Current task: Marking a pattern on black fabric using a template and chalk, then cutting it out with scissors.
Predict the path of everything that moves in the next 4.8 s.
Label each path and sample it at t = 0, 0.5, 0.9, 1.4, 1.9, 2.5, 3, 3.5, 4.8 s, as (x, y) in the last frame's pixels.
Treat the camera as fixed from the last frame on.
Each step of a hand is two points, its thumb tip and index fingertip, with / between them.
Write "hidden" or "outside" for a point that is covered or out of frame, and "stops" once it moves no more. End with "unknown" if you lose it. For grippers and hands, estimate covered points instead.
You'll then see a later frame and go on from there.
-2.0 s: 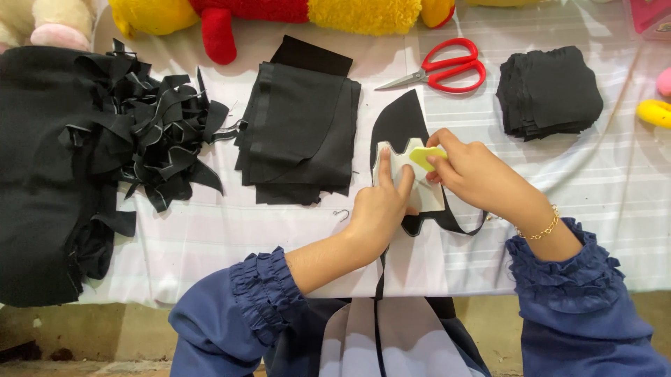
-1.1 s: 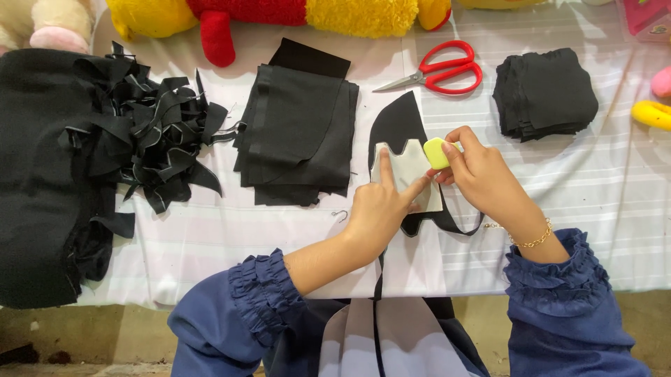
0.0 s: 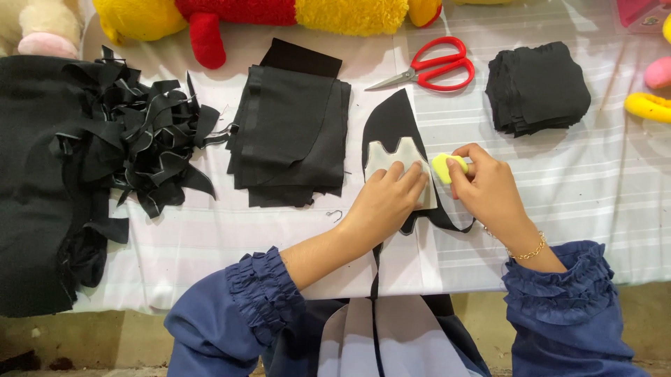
yellow tailor's chalk: (448, 168) (444, 173) (447, 181) (448, 192) (445, 175) (447, 181) (448, 195) (452, 189) (378, 215)
left hand: (420, 205)/(424, 177) (421, 206)/(423, 174) (429, 204)/(424, 175) (428, 204)/(424, 175) (428, 203)/(424, 175) (434, 206)/(424, 175) (429, 205)/(423, 175) (431, 208)/(422, 172) (371, 210)/(410, 193)
right hand: (451, 164)/(450, 163) (447, 169)/(444, 167) (449, 176)/(445, 174) (451, 188)/(448, 187) (447, 171)/(443, 171) (450, 176)/(445, 175) (451, 193)/(448, 191) (454, 189)/(458, 196) (392, 219)/(379, 210)

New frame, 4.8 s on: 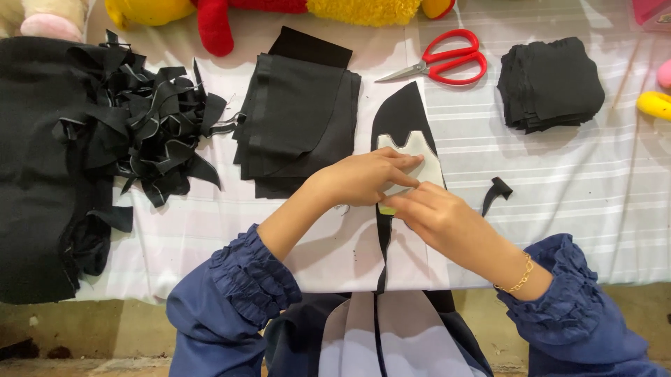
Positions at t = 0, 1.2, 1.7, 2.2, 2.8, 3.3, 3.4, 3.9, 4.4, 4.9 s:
yellow tailor's chalk: (387, 208) (417, 207) (422, 206) (423, 208) (449, 203) (471, 192) (470, 191) (463, 204) (471, 203) (444, 209)
left hand: (379, 203)/(419, 188) (381, 203)/(417, 196) (390, 206)/(420, 196) (389, 208)/(422, 196) (388, 201)/(427, 198) (392, 202)/(428, 199) (404, 201)/(429, 200) (410, 199)/(424, 198) (410, 200)/(421, 201) (386, 188)/(421, 192)
right hand: (401, 213)/(388, 203) (436, 209)/(426, 205) (436, 209)/(431, 207) (441, 206)/(429, 204) (468, 200)/(467, 205) (468, 192)/(469, 192) (470, 188)/(472, 197) (463, 197)/(461, 204) (478, 195)/(465, 194) (448, 200)/(437, 205)

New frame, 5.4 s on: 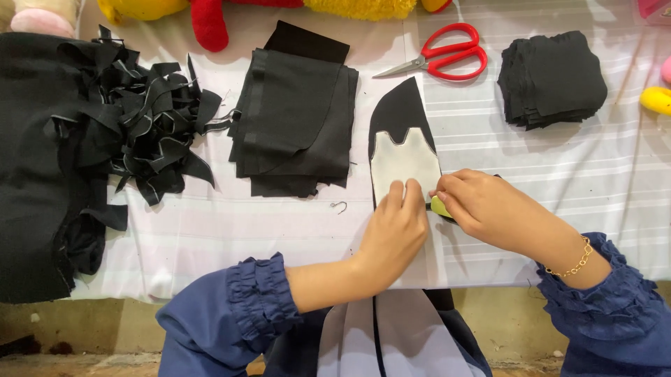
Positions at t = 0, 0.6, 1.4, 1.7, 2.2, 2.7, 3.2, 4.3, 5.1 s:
yellow tailor's chalk: (440, 205) (434, 199) (368, 199) (382, 179) (406, 148) (429, 117) (458, 114) stops
white pattern template: (406, 168) (402, 169) (398, 158) (399, 158) (395, 140) (394, 164) (407, 160) (477, 146) (469, 171)
black fabric piece with trailing strips: (398, 115) (398, 115) (398, 115) (398, 115) (398, 115) (398, 115) (398, 115) (407, 161) (405, 162)
red-handled scissors: (433, 61) (433, 61) (433, 61) (433, 61) (433, 61) (433, 61) (433, 61) (433, 61) (443, 76)
left hand: (398, 210)/(408, 214) (419, 216)/(413, 190) (409, 221)/(408, 234) (408, 219)/(410, 236) (413, 218)/(408, 217) (396, 187)/(409, 187) (418, 198)/(407, 195) (387, 155)/(378, 124) (397, 159)/(379, 121)
right hand: (441, 197)/(453, 209) (438, 192)/(448, 200) (403, 190)/(393, 206) (397, 201)/(387, 207) (395, 171)/(383, 181) (454, 116)/(434, 106) (406, 164)/(414, 124) (481, 103)/(480, 111) (470, 80)/(452, 70)

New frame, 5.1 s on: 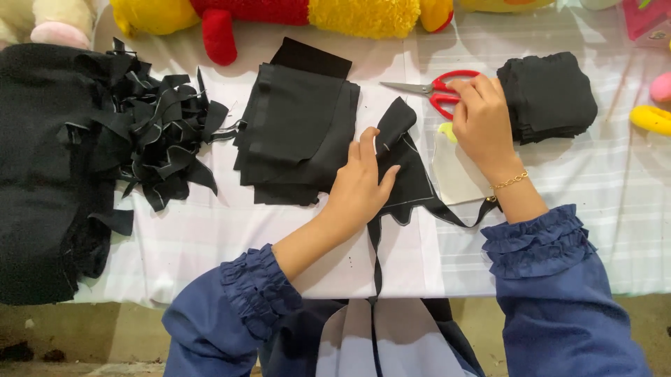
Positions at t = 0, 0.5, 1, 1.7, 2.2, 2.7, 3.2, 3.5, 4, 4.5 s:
black fabric piece with trailing strips: (403, 173) (404, 176) (401, 158) (407, 156) (399, 143) (399, 146) (366, 113) (361, 106) (371, 114) (377, 124)
red-handled scissors: (439, 91) (445, 97) (477, 104) (458, 135) (448, 140) (449, 141) (436, 183) (424, 189) (412, 181) (415, 183)
left hand: (394, 170)/(377, 133) (385, 179)/(415, 171) (384, 154)/(403, 124) (402, 146)/(401, 105) (387, 140)/(403, 138) (398, 153)/(415, 146) (379, 125)/(373, 89) (374, 122)/(367, 85) (386, 128)/(381, 95) (392, 141)/(404, 124)
right hand: (465, 95)/(448, 85) (457, 115)/(448, 86) (440, 143)/(468, 87) (427, 154)/(433, 121) (414, 159)/(424, 121) (417, 158)/(425, 126) (439, 184)/(398, 191) (427, 177)/(392, 204) (407, 179)/(384, 187) (413, 180)/(389, 186)

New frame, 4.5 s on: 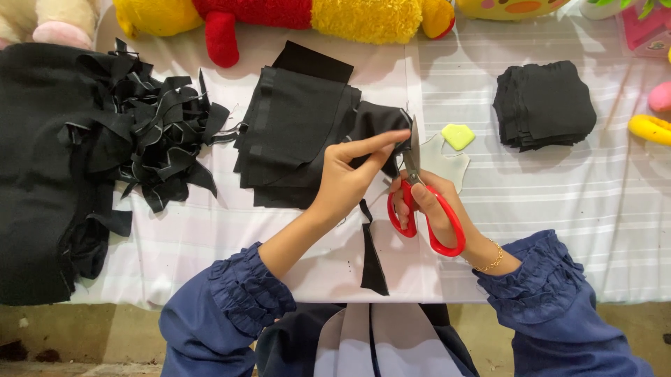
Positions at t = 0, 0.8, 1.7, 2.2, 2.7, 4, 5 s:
left hand: (394, 147)/(406, 130) (400, 152)/(404, 125) (395, 152)/(384, 109) (398, 157)/(384, 112) (401, 158)/(385, 116) (386, 137)/(373, 89) (394, 149)/(382, 94)
right hand: (414, 185)/(390, 191) (420, 189)/(390, 191) (427, 184)/(392, 192) (431, 180)/(397, 191) (431, 178)/(400, 194) (414, 195)/(391, 198) (419, 184)/(399, 197)

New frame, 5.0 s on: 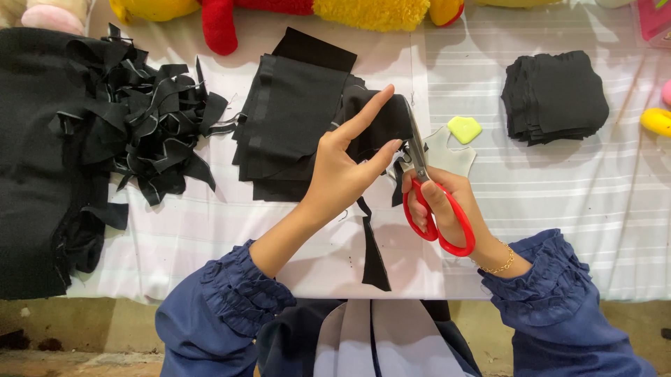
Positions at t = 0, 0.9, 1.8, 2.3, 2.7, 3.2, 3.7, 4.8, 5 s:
black fabric piece with trailing strips: (377, 123) (372, 122) (387, 130) (387, 130) (388, 129) (387, 129) (389, 130) (401, 140) (398, 137)
left hand: (398, 144)/(387, 85) (389, 128)/(379, 84) (407, 149)/(395, 95) (408, 155)/(392, 100) (408, 154)/(393, 98) (407, 152)/(392, 96) (409, 154)/(394, 97) (417, 164)/(404, 105) (414, 161)/(400, 101)
right hand: (424, 180)/(402, 193) (424, 184)/(400, 197) (431, 184)/(402, 192) (430, 179)/(404, 190) (432, 177)/(406, 191) (433, 179)/(404, 193) (445, 190)/(401, 198) (448, 172)/(412, 195) (452, 176)/(410, 192)

